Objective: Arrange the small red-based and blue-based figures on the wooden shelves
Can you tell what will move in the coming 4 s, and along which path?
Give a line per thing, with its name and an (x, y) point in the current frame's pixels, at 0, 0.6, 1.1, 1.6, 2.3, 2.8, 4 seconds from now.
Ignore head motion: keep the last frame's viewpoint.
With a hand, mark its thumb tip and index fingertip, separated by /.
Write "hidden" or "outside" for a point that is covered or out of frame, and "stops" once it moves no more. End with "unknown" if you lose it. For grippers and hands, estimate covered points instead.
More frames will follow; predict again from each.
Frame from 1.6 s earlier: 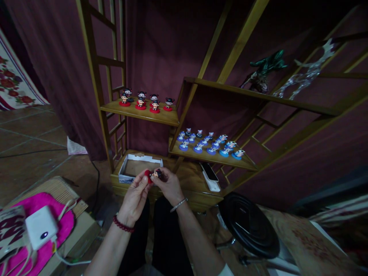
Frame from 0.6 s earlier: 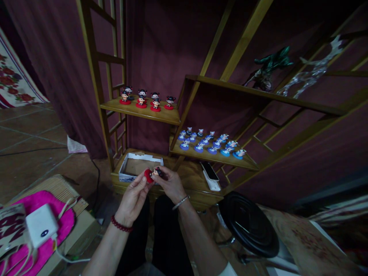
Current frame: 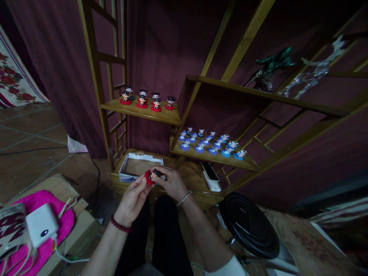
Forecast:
small red-based figure: (152, 176) (151, 177) (151, 178) (152, 177) (151, 174) (151, 169) (154, 163)
left hand: (148, 178)/(150, 173) (148, 179)/(149, 177) (147, 179)/(149, 176) (148, 178)/(149, 173) (147, 177)/(149, 171) (146, 174)/(148, 168) (150, 168)/(151, 163)
right hand: (152, 177)/(149, 172) (152, 177)/(147, 173) (152, 178)/(146, 173) (152, 178)/(149, 174) (154, 176)/(150, 162) stops

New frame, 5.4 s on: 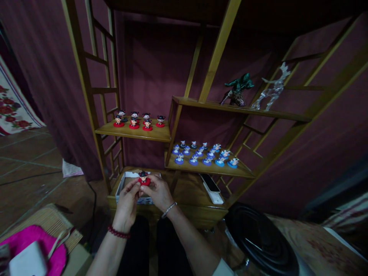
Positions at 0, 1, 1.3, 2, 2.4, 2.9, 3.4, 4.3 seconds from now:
small red-based figure: (144, 179) (149, 154) (153, 141) (158, 126) stops
left hand: (142, 184)/(140, 179) (146, 158)/(143, 154) (150, 145)/(148, 142) (148, 137)/(155, 131) (150, 138)/(155, 130) (153, 136)/(158, 132) (156, 136)/(159, 130) (157, 136)/(158, 130)
right hand: (142, 188)/(142, 182) (146, 163)/(152, 148) (151, 148)/(155, 134) (158, 132)/(162, 118) (157, 132)/(162, 119) (158, 132)/(163, 116) (159, 131)/(164, 115) (161, 130)/(161, 115)

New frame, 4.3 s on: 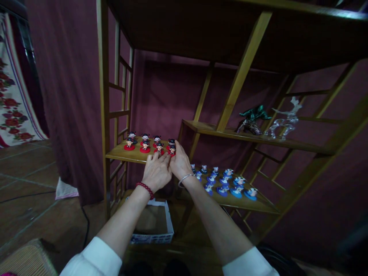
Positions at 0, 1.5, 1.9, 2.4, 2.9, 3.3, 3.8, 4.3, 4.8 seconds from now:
left hand: (172, 164)/(172, 157) (133, 147)/(131, 140) (132, 147)/(128, 138) (132, 146)/(126, 137) (123, 148)/(127, 141) (130, 145)/(122, 135) unknown
right hand: (175, 157)/(175, 141) (135, 160)/(130, 153) (135, 161)/(130, 153) (139, 161)/(136, 155) (140, 164)/(144, 154) stops

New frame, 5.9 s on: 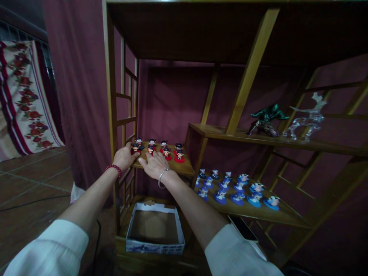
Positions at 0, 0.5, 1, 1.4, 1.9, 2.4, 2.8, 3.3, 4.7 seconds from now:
left hand: (139, 152)/(133, 145) (139, 152)/(134, 145) (136, 154)/(134, 144) (137, 154)/(134, 146) (137, 154)/(132, 142) (131, 156)/(133, 150) (145, 163)/(147, 158) (158, 170)/(160, 162) (164, 165)/(165, 165)
right hand: (140, 159)/(146, 156) (143, 155)/(146, 160) (146, 157)/(147, 158) (146, 156)/(147, 159) (149, 156)/(150, 158) (152, 158)/(152, 159) (157, 164)/(152, 163) (165, 169)/(165, 164) (169, 167)/(165, 167)

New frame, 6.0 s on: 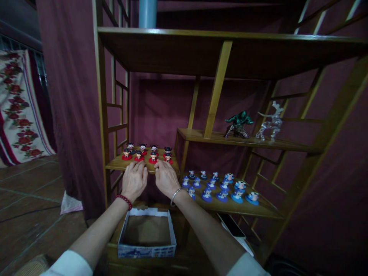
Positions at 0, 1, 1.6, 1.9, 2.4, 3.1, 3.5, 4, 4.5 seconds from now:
left hand: (147, 168)/(147, 164) (163, 170)/(165, 169) (163, 168)/(164, 169) (162, 168)/(164, 169) (162, 168)/(164, 169) (151, 171)/(154, 168) (147, 171)/(149, 165) stops
right hand: (159, 170)/(154, 169) (166, 172)/(164, 170) (165, 170)/(164, 171) (166, 170)/(164, 171) (167, 171)/(165, 170) (162, 181)/(154, 174) (151, 177)/(148, 172) stops

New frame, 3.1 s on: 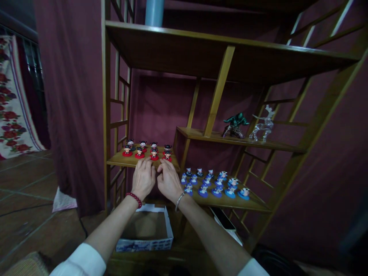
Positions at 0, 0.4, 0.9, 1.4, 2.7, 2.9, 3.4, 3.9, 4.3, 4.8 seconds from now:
left hand: (153, 167)/(156, 164) (150, 166)/(151, 162) (149, 166)/(151, 164) (150, 166)/(152, 163) (136, 167)/(138, 160) (136, 167)/(139, 161) (136, 169)/(138, 161) (128, 164)/(133, 159) (130, 159)/(131, 154) (133, 157)/(132, 157)
right hand: (163, 177)/(156, 170) (153, 172)/(150, 168) (154, 172)/(150, 168) (155, 173)/(151, 169) (138, 168)/(134, 167) (137, 169)/(135, 167) (138, 169)/(135, 168) (139, 174)/(135, 169) stops

